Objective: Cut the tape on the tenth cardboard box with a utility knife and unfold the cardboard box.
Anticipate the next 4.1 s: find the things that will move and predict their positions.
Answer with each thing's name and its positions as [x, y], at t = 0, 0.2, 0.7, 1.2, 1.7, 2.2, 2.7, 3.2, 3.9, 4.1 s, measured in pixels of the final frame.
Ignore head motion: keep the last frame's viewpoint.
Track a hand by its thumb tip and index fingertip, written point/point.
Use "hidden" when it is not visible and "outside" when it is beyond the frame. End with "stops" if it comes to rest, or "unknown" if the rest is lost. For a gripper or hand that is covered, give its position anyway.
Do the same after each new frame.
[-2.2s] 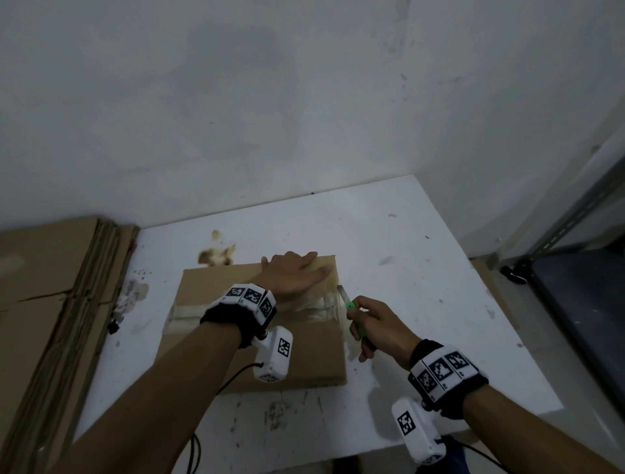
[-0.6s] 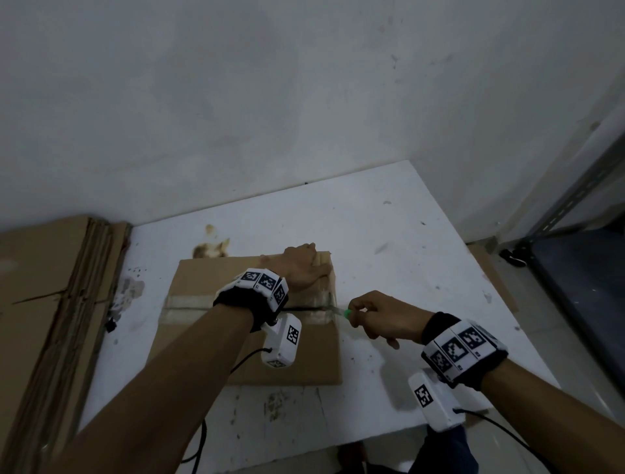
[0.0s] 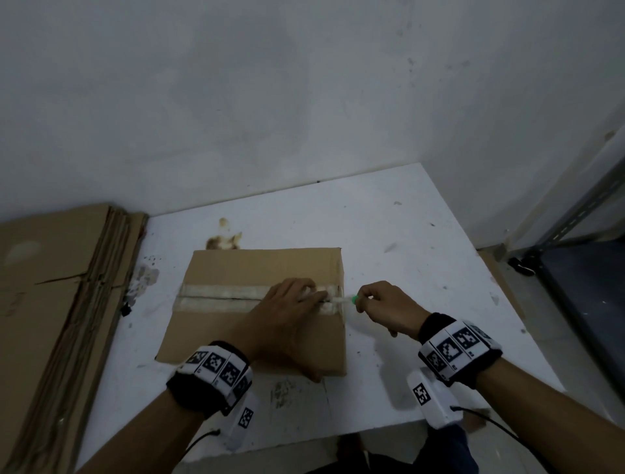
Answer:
brown cardboard box with printed interior: [259, 308] [258, 309] [255, 300] [256, 300] [268, 296] [249, 306] [259, 332] [276, 303] [255, 310] [258, 314]
green utility knife: [353, 300] [355, 307] [343, 347] [416, 316] [416, 327] stops
left hand: [319, 376]/[326, 295] [318, 375]/[319, 300] [310, 355]/[313, 286] [313, 356]/[320, 288] [328, 347]/[333, 281] [300, 330]/[289, 303] [233, 371]/[219, 328] [231, 324]/[196, 280] [134, 297]/[135, 299] [148, 311]/[128, 297]
right hand: [361, 300]/[363, 315] [362, 306]/[365, 323] [355, 349]/[355, 364] [415, 319]/[419, 331] [384, 280]/[398, 282] [318, 303]/[298, 262] [300, 259]/[295, 249] [337, 219]/[349, 184] [276, 327]/[285, 309] [278, 316]/[299, 296]

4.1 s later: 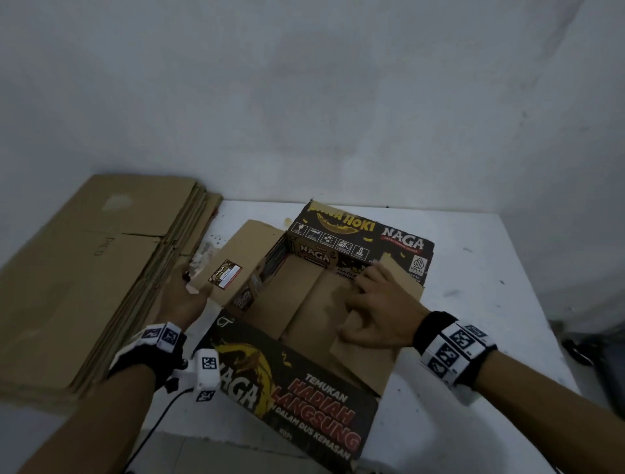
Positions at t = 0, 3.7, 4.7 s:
brown cardboard box with printed interior: [312, 321] [348, 317] [355, 330]
left hand: [212, 286]/[197, 268] [258, 336]/[251, 333] [333, 338]/[338, 329]
right hand: [341, 330]/[362, 317] [418, 328]/[402, 354] [355, 344]/[390, 296]

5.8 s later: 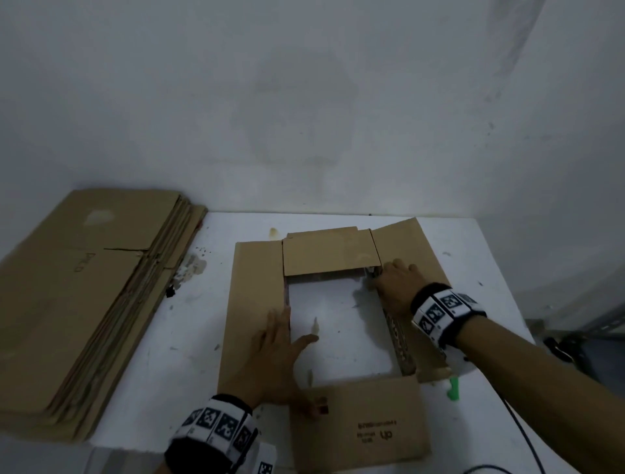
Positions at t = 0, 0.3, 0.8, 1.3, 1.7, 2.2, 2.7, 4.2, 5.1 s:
brown cardboard box with printed interior: [337, 332] [330, 328] [336, 325] [340, 325] [336, 309] [303, 295] [259, 268] [246, 314] [60, 278]
left hand: [323, 418]/[321, 350] [319, 413]/[307, 388] [316, 396]/[300, 379] [287, 315]/[265, 270] [307, 267]/[290, 233] [269, 203]/[252, 218] [202, 212]/[217, 224] [221, 307]/[196, 304] outside
right hand: [384, 292]/[371, 280] [366, 254]/[356, 231] [360, 241]/[367, 224] [418, 310]/[430, 304] [410, 273]/[400, 261] [307, 219]/[310, 218] [204, 209]/[221, 201] [291, 306]/[318, 304] [156, 262]/[164, 264]

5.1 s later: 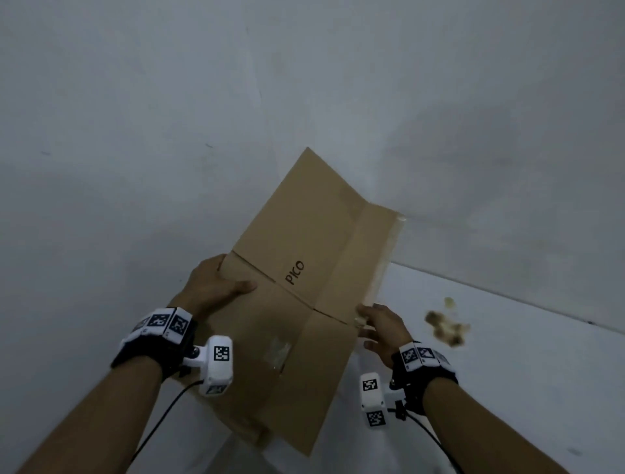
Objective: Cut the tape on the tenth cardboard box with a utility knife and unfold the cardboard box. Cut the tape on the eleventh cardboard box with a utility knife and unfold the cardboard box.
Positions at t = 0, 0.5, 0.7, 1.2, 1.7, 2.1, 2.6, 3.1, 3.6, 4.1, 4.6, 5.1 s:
brown cardboard box with printed interior: [293, 303] [233, 276] [236, 272] [464, 320] stops
left hand: [257, 283]/[240, 265] [224, 289]/[209, 269] [222, 285]/[213, 268] [256, 281]/[256, 277] [425, 325]/[419, 336] outside outside outside outside outside outside outside
right hand: [357, 309]/[358, 311] [306, 309]/[308, 311] [300, 302]/[315, 299] [330, 298]/[330, 302] [562, 399]/[568, 415] outside outside outside outside outside outside outside

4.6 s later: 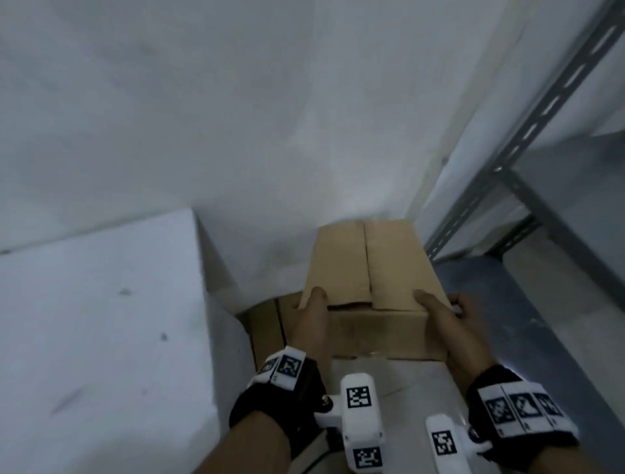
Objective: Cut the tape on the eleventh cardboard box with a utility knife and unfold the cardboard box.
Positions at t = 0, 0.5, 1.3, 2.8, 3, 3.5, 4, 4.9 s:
brown cardboard box with patterned tape: [371, 283] [57, 333] outside outside outside outside outside outside
left hand: [321, 289]/[316, 300] outside outside outside outside outside outside outside
right hand: [419, 290]/[434, 303] outside/[91, 464] outside outside outside outside outside outside

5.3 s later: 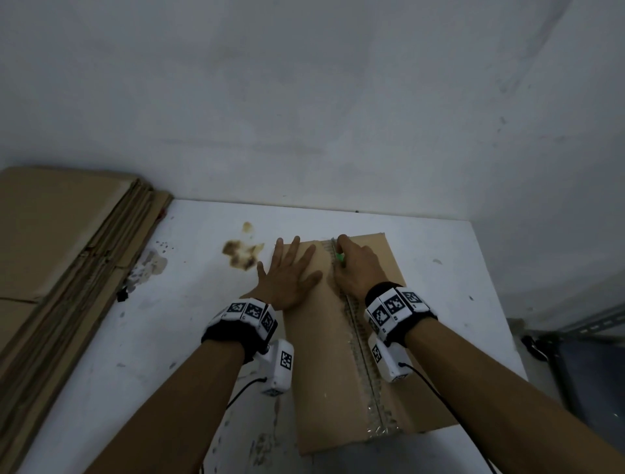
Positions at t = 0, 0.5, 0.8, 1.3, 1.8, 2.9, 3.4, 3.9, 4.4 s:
green utility knife: [340, 257] [362, 345] [406, 458] [505, 387] [463, 366] [408, 257] [391, 269] [391, 270] [384, 267]
brown cardboard box with patterned tape: [359, 340] [351, 335] [353, 334] [353, 337] [356, 334] [302, 318] [309, 340] stops
left hand: [319, 273]/[312, 246] [319, 273]/[310, 246] [319, 274]/[310, 246] [326, 276]/[317, 254] [360, 308]/[332, 276] [351, 292]/[305, 238] [336, 336]/[323, 260] [324, 320]/[316, 249] [315, 317]/[320, 251]
right hand: [340, 263]/[338, 255] [358, 350]/[361, 346] [397, 445]/[404, 447] [486, 373]/[485, 369] [447, 358]/[450, 363] [396, 259]/[400, 263] [390, 270]/[389, 276] [389, 273]/[390, 278] [379, 267]/[379, 274]

